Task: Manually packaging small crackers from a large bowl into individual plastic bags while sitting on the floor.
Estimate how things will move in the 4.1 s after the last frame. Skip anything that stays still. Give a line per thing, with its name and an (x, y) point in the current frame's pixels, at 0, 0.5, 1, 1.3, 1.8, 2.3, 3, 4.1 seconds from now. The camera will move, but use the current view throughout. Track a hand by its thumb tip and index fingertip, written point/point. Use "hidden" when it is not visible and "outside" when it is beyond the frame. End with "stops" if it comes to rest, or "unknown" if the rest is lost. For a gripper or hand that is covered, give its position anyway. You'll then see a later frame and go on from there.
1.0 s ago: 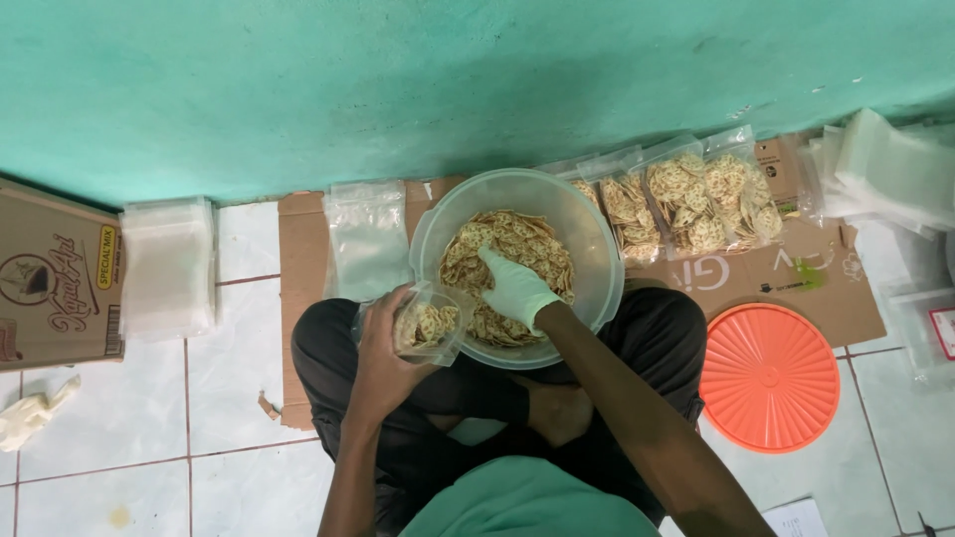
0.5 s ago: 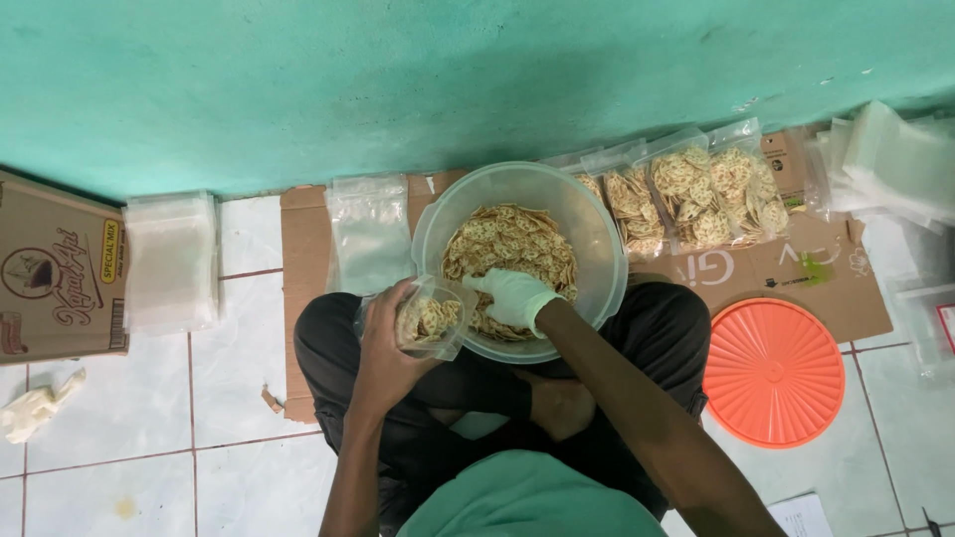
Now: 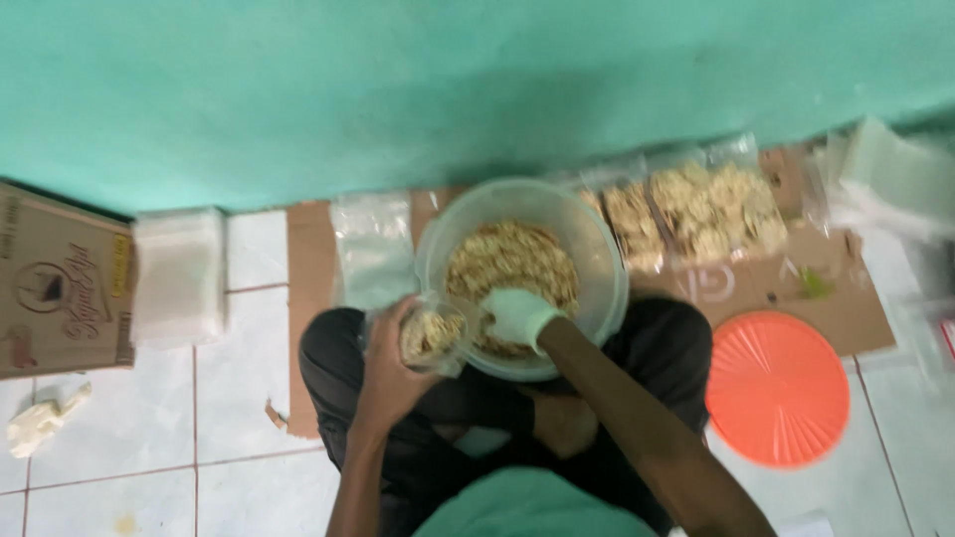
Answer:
clear plastic bag partly filled with crackers: (434, 334) (437, 337) (440, 335) (436, 340) (430, 355) (424, 350) (443, 348) (447, 349)
small round crackers: hidden hidden (479, 318) (450, 349) hidden hidden hidden hidden
left hand: (460, 363)/(416, 291) (462, 364)/(422, 295) (477, 374)/(432, 294) (480, 380)/(432, 299) (473, 397)/(434, 306) (470, 396)/(431, 313) (470, 379)/(430, 310) (470, 380)/(432, 311)
right hand: (485, 330)/(485, 316) (487, 306)/(485, 305) (507, 323)/(494, 301) (458, 357)/(464, 354) (442, 371)/(440, 365) (437, 369)/(427, 359) (558, 291)/(539, 261) (537, 276)/(538, 247)

